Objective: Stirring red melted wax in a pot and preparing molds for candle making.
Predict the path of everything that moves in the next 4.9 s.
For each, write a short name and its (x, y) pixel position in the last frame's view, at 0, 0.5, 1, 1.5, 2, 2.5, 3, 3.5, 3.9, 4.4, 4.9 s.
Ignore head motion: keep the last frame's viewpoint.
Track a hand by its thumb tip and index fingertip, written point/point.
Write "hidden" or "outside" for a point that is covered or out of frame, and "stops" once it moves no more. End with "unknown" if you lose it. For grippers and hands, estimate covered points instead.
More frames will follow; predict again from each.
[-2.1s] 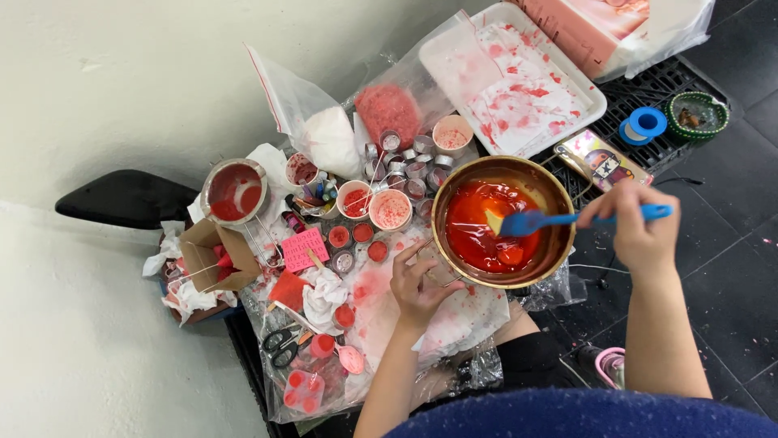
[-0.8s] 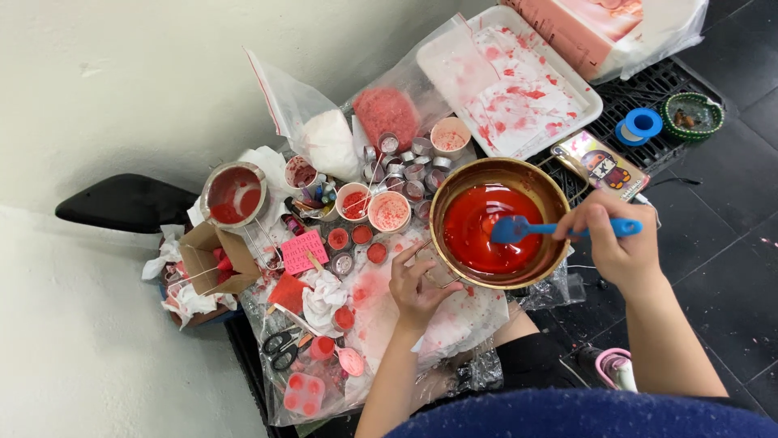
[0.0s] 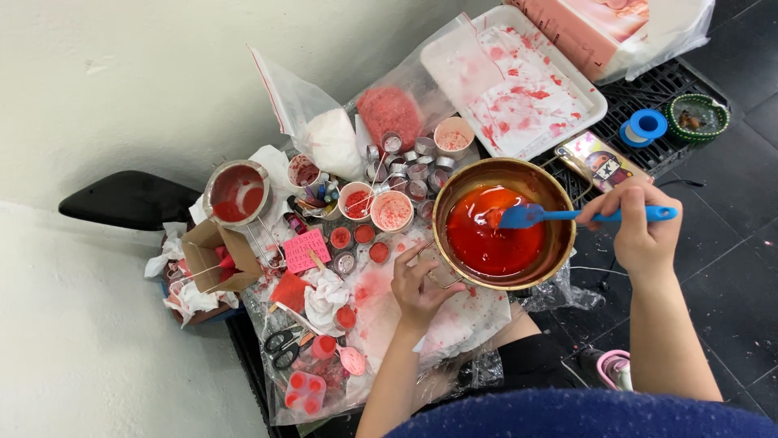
blue silicone spatula: (574, 215) (589, 201) (537, 199) (565, 217) (544, 217) (571, 223) (555, 232) (589, 215) (554, 221) (578, 223) (543, 223)
right hand: (634, 184)/(607, 215) (603, 175)/(620, 192) (559, 199)/(569, 188) (591, 190)/(587, 200) (560, 214)/(570, 224) (598, 203)/(601, 225) (578, 221)/(578, 227) (613, 200)/(616, 221) (577, 214)/(582, 223) (606, 198)/(609, 226) (567, 214)/(573, 223)

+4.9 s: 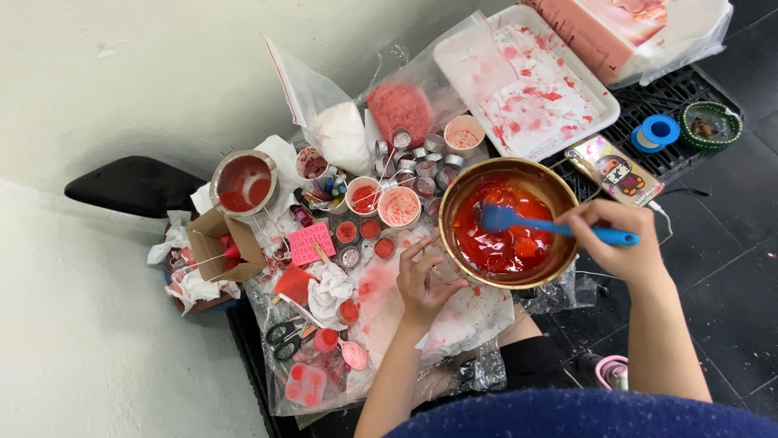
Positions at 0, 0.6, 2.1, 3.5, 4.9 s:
blue silicone spatula: (550, 226) (585, 224) (522, 213) stops
four-cavity silicone mold with red wax: (305, 384) (305, 384) (290, 401) (385, 327) (387, 320)
small single mold with red wax: (326, 339) (326, 339) (326, 339) (326, 339) (294, 350)
left hand: (469, 284)/(436, 256) (463, 279)/(422, 242) (321, 392)/(271, 387) (371, 337)/(364, 330) (265, 356)/(263, 355)
right hand: (574, 218)/(579, 227) (614, 202)/(617, 223) (380, 348)/(370, 346) (405, 312)/(398, 306) (404, 307)/(391, 293)

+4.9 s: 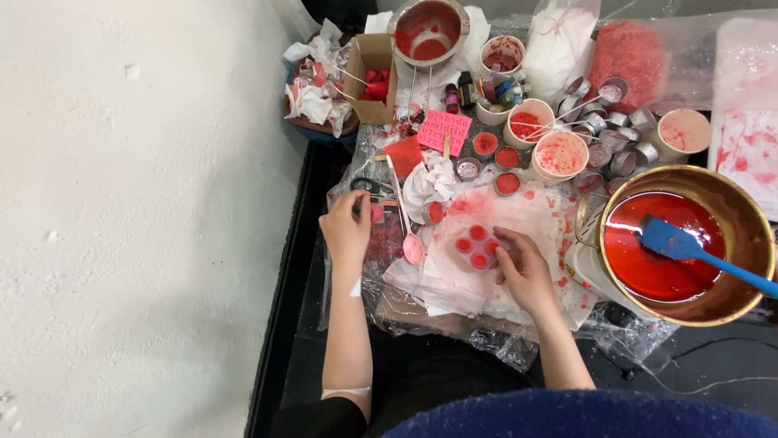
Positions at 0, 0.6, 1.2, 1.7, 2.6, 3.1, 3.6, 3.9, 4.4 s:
left hand: (366, 195)/(364, 193) (376, 199)/(376, 196) (374, 205)/(364, 189) (368, 216)/(360, 201) (380, 229)/(362, 203) (382, 229)/(363, 202) (403, 195)/(384, 186) (404, 196)/(393, 197) (468, 246)/(468, 237)
right hand: (497, 250)/(494, 231) (498, 248)/(498, 230) (501, 248)/(498, 231) (503, 249)/(501, 230) (503, 249)/(500, 231) (503, 249)/(502, 232) (500, 252)/(501, 236) (503, 251)/(504, 235) (475, 263)/(474, 235)

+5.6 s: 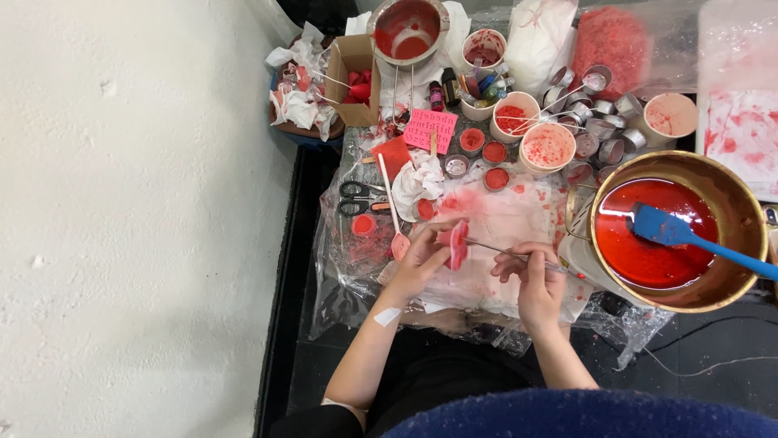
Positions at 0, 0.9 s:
right hand: (539, 251)/(522, 252) (519, 268)/(514, 263)

